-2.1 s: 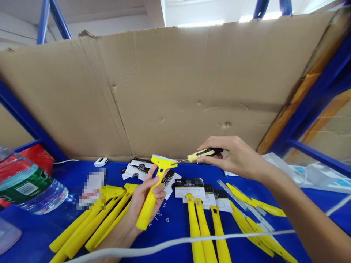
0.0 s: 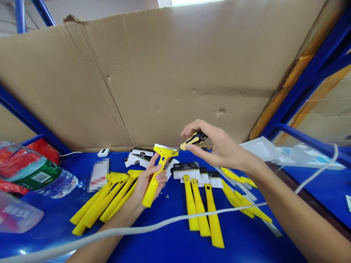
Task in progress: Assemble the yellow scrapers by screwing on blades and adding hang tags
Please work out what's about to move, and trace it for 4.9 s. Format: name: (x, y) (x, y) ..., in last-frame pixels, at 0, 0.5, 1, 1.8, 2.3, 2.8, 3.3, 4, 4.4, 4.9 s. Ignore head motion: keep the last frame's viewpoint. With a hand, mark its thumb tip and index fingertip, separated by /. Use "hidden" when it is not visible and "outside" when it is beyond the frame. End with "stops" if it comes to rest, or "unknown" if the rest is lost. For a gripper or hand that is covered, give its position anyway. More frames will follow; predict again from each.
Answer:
yellow scraper with blade: (157, 175) (157, 175) (155, 174) (154, 173) (155, 174) (155, 173) (155, 173) (152, 171) (149, 168) (145, 175)
black and yellow screwdriver: (191, 141) (192, 140) (189, 141) (190, 140) (188, 141) (188, 140) (187, 141) (185, 141) (184, 138) (176, 149)
left hand: (162, 165)/(158, 152) (163, 166)/(158, 151) (162, 165)/(158, 152) (161, 164)/(157, 148) (162, 165)/(158, 150) (161, 164)/(157, 149) (161, 164)/(157, 149) (158, 163)/(155, 148) (154, 160)/(150, 145) (152, 168)/(147, 153)
right hand: (188, 147)/(187, 138) (187, 146)/(184, 131) (185, 146)/(183, 132) (183, 145)/(182, 130) (182, 149)/(181, 131) (183, 146)/(182, 130) (181, 149)/(182, 134) (182, 148)/(185, 141) (182, 146)/(183, 130) (170, 155)/(176, 146)

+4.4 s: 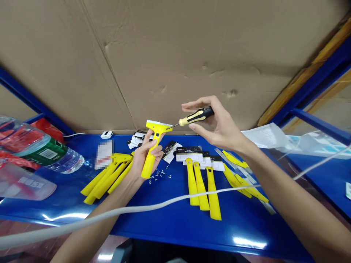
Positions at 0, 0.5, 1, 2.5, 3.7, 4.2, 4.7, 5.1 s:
yellow scraper with blade: (152, 149) (148, 156) (145, 152) (150, 158) (157, 168) stops
black and yellow screwdriver: (192, 118) (182, 129) (175, 146) (187, 130) (191, 123) (191, 123) (192, 122) (189, 125)
left hand: (158, 142)/(153, 126) (155, 149)/(151, 135) (151, 146)/(146, 130) (156, 149)/(155, 136) (164, 158)/(167, 142) stops
right hand: (189, 126)/(190, 109) (175, 135)/(182, 127) (171, 154)/(174, 143) (183, 139)/(188, 126) (185, 130)/(194, 115) (185, 131)/(194, 116) (186, 132)/(195, 115) (185, 135)/(190, 119)

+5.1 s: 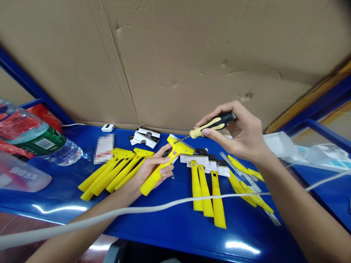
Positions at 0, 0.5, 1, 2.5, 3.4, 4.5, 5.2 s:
black and yellow screwdriver: (207, 127) (202, 136) (203, 137) (187, 132) (190, 129) (190, 125) (186, 128)
right hand: (201, 138)/(209, 121) (197, 144)/(191, 130) (195, 144)/(193, 135) (183, 138)/(179, 135) (179, 136)/(180, 123) (181, 135)/(177, 117) (184, 135)/(181, 128)

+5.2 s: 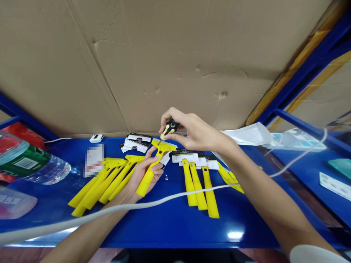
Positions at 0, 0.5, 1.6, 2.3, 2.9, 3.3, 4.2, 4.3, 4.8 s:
yellow scraper with blade: (152, 169) (154, 173) (141, 157) (143, 159) (156, 115) (173, 82) (146, 93) (148, 84) (153, 85)
black and yellow screwdriver: (169, 129) (173, 125) (173, 143) (174, 136) (228, 109) (233, 109) (208, 125) (212, 124) (206, 126)
black and white hang tag: hidden hidden (164, 154) (166, 147) (200, 115) (201, 118) (171, 132) (173, 119) (179, 115)
left hand: (160, 159)/(157, 144) (163, 161)/(159, 147) (144, 149)/(141, 140) (146, 146)/(149, 135) (154, 82)/(173, 104) (174, 54)/(177, 77) (136, 68)/(142, 65) (138, 66)/(149, 63) (131, 60)/(137, 58)
right hand: (169, 136)/(165, 130) (164, 132)/(171, 122) (167, 154)/(169, 144) (170, 146)/(169, 140) (209, 111)/(206, 108) (212, 119)/(209, 115) (179, 123)/(187, 122) (182, 111)/(187, 115) (187, 102)/(188, 109)

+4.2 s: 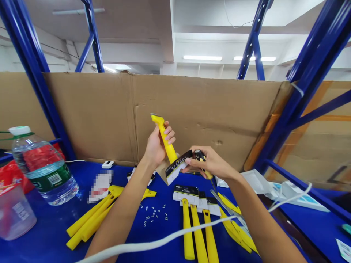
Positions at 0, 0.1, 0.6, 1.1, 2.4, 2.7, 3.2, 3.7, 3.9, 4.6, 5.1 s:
yellow scraper with blade: (166, 140) (168, 136) (172, 137) (172, 158) (208, 162) (198, 172) (179, 215) (179, 223) stops
black and yellow screwdriver: (205, 166) (207, 165) (203, 167) (204, 169) (216, 147) (217, 149) (194, 173) (194, 177) (202, 170) (225, 169) (221, 169)
black and white hang tag: (178, 167) (180, 158) (186, 156) (191, 174) (199, 145) (196, 151) (183, 187) (183, 196) stops
yellow scraper handle: (121, 211) (121, 211) (121, 211) (121, 211) (121, 211) (121, 211) (121, 211) (121, 211) (121, 211) (121, 211) (127, 203)
left hand: (161, 123)/(166, 124) (162, 122)/(169, 123) (160, 120)/(164, 121) (158, 156)/(156, 147) (195, 140)/(191, 135) (193, 150)/(189, 140) (182, 184)/(177, 180) (181, 193)/(179, 188) (178, 189)/(177, 184) (123, 215)/(120, 208) (132, 209)/(130, 202)
right hand: (184, 161)/(190, 161) (187, 154)/(191, 156) (191, 149)/(191, 152) (187, 157)/(187, 159) (194, 142)/(202, 135) (197, 149)/(206, 150) (190, 187)/(189, 177) (192, 192)/(194, 186) (196, 182)/(199, 179) (213, 177)/(215, 176) (209, 180)/(212, 177)

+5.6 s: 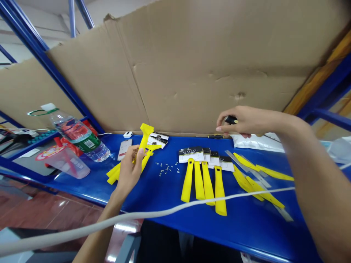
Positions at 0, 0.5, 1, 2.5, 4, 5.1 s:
black and yellow screwdriver: (233, 121) (233, 124) (249, 150) (265, 127) (193, 136) (210, 121)
yellow scraper handle: (142, 145) (162, 135) (174, 144) (175, 153) (170, 173) (168, 171)
yellow clamp plate: (245, 161) (245, 161) (247, 160) (248, 131) (185, 139) (183, 109)
steel scraper blade: hidden hidden (236, 159) (243, 121) (188, 153) (179, 148)
left hand: (143, 148)/(143, 148) (163, 134)/(167, 134) (176, 141)/(178, 142) (179, 148)/(182, 145) (186, 153)/(186, 157) (181, 147)/(182, 155)
right hand: (213, 131)/(220, 131) (220, 137)/(223, 134) (241, 162)/(245, 157) (242, 121)/(247, 127) (180, 144)/(187, 142) (183, 114)/(194, 120)

